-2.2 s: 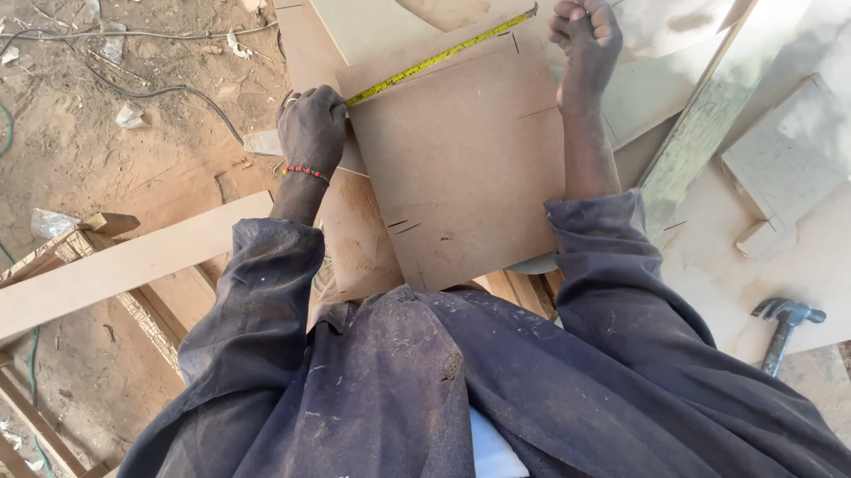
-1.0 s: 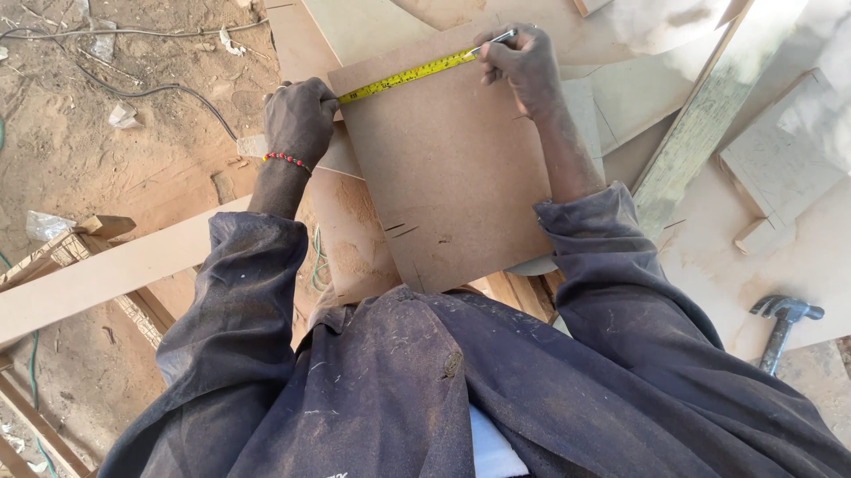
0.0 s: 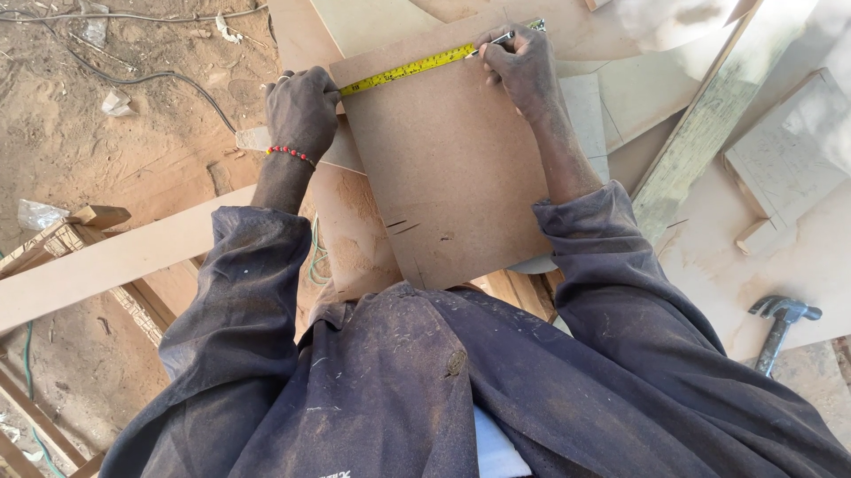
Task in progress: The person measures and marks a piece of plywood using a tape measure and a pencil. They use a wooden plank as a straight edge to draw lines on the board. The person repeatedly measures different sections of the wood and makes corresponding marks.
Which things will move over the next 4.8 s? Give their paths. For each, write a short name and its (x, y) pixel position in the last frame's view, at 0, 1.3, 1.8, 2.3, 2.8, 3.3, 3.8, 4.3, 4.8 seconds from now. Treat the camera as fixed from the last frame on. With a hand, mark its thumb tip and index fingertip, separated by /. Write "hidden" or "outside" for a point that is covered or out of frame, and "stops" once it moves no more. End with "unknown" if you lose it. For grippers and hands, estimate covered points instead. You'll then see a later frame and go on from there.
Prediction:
yellow tape measure: (344, 92) (344, 91) (346, 91) (326, 128) (318, 131) stops
pencil: (492, 44) (506, 33) (560, 19) (470, 30) (474, 27) (473, 27) (472, 29) (472, 31) (488, 18)
right hand: (486, 51)/(475, 52) (500, 42)/(491, 45) (548, 29)/(534, 24) (465, 47)/(456, 52) (468, 43)/(459, 52) (467, 45)/(458, 53) (464, 46)/(456, 51) (465, 45)/(453, 55) (469, 24)/(456, 29)

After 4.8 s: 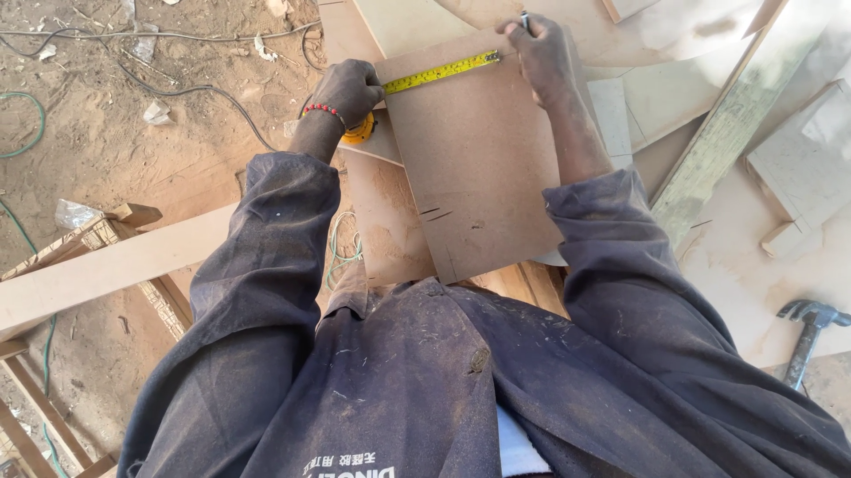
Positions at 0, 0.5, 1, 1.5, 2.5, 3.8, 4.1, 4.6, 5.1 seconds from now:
yellow tape measure: (359, 129) (359, 132) (360, 132) (363, 133) (358, 131) (409, 213) (370, 226) (369, 211) (368, 220)
pencil: (525, 23) (450, 69) (441, 74) (441, 75) (546, 240) (517, 215) (523, 208) (555, 192) (608, 149)
square brown plywood board: (495, 145) (495, 145) (495, 145) (495, 145) (495, 142) (492, 89) (483, 117) stops
left hand: (372, 93)/(372, 100) (373, 95)/(375, 101) (373, 95)/(374, 101) (374, 94)/(374, 100) (369, 95)/(374, 102) (443, 187)/(436, 191) (396, 203)/(389, 203) (388, 180)/(383, 180) (385, 191)/(377, 193)
right hand: (508, 27)/(495, 33) (441, 66)/(432, 72) (433, 77)/(427, 81) (433, 75)/(427, 82) (514, 258)/(538, 211) (500, 219)/(500, 203) (509, 208)/(503, 198) (541, 182)/(536, 172) (594, 165)/(582, 157)

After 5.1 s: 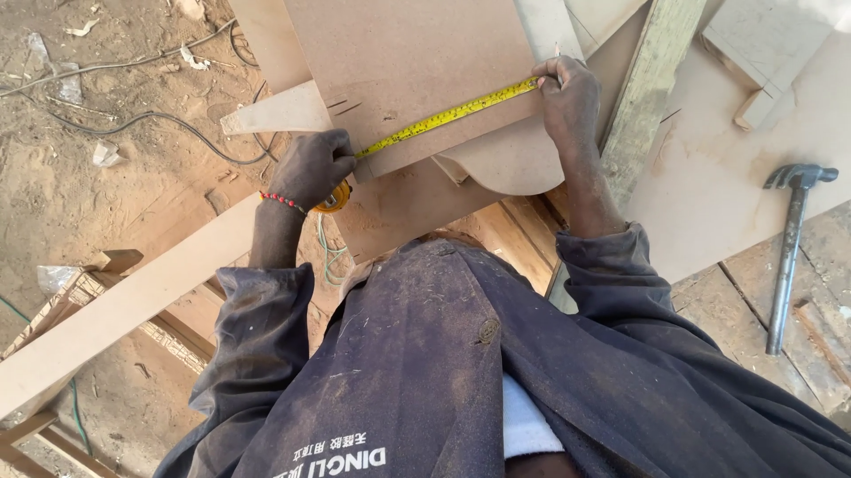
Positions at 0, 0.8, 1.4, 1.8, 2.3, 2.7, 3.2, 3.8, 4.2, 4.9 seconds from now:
pencil: (557, 60) (491, 107) (490, 106) (489, 108) (490, 105) (493, 105) (559, 70) (485, 89) stops
left hand: (343, 163)/(335, 167) (341, 163)/(338, 166) (342, 164)/(339, 165) (341, 163)/(339, 165) (341, 164)/(340, 165) (341, 164)/(339, 165) (350, 163)/(347, 166) (349, 163)/(339, 171) (350, 167)/(340, 175) (351, 167)/(351, 177)
right hand: (547, 80)/(533, 75) (487, 103)/(476, 107) (486, 107)/(478, 109) (485, 108)/(478, 113) (486, 107)/(476, 112) (492, 101)/(483, 106) (543, 70)/(538, 65) (473, 95)/(467, 102) (468, 98)/(466, 105) (468, 101)/(465, 104)

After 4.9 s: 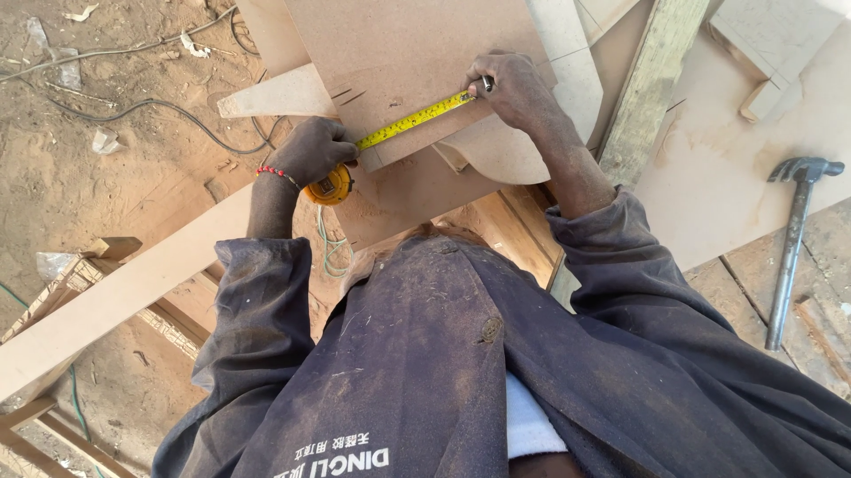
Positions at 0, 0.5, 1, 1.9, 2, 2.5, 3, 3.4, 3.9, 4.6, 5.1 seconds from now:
yellow tape measure: (328, 185) (328, 184) (332, 187) (336, 188) (336, 188) (337, 189) (337, 190) (338, 192) (416, 184) (689, 170) (685, 172)
pencil: (487, 84) (488, 84) (435, 114) (416, 128) (416, 128) (416, 128) (415, 128) (438, 136) (454, 166) hidden hidden
left hand: (350, 155)/(350, 165) (350, 157)/(347, 165) (355, 157)/(355, 160) (355, 156)/(358, 161) (356, 156)/(358, 161) (355, 157)/(359, 161) (356, 157)/(359, 161) (358, 157)/(357, 162) (417, 130)/(415, 138) (370, 134)/(347, 107) (383, 166)/(352, 141)
right hand: (470, 88)/(467, 92) (473, 85)/(463, 86) (425, 109)/(414, 111) (411, 133)/(400, 132) (411, 133)/(400, 132) (409, 134)/(400, 134) (407, 133)/(398, 132) (428, 137)/(420, 140) (417, 178)/(425, 146) (714, 173)/(727, 171) (613, 189)/(652, 183)

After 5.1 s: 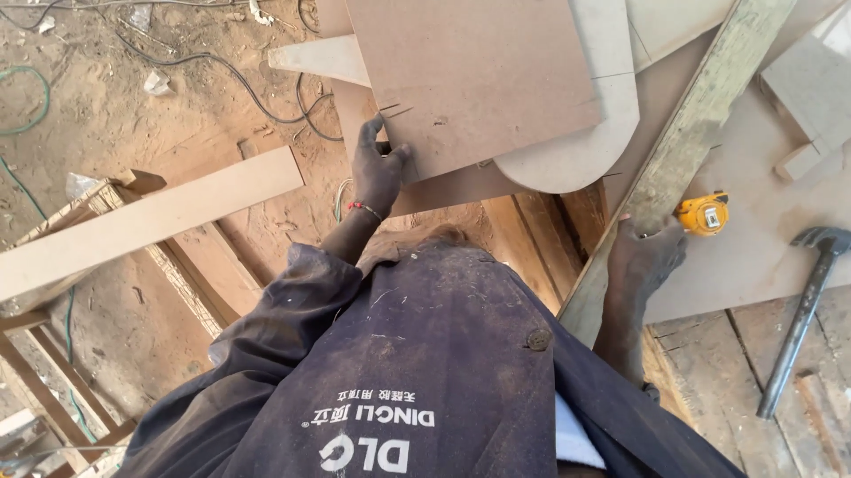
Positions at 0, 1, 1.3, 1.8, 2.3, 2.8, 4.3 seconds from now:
pencil: hidden hidden (516, 222) (483, 244) hidden hidden (460, 207)
long greenish wooden plank: (685, 139) (571, 169) (442, 124) (400, 135) (397, 143) stops
left hand: (406, 150)/(382, 120) (415, 155)/(391, 127) (379, 94)/(372, 101) (378, 73)/(361, 76) (377, 86)/(352, 88) (388, 84)/(367, 65) (391, 73)/(362, 99)
right hand: (625, 221)/(665, 223) (524, 279)/(564, 240) (448, 277)/(501, 223) (441, 279)/(467, 240) (447, 278)/(465, 240) (454, 292)/(434, 258) (440, 196)/(438, 191)

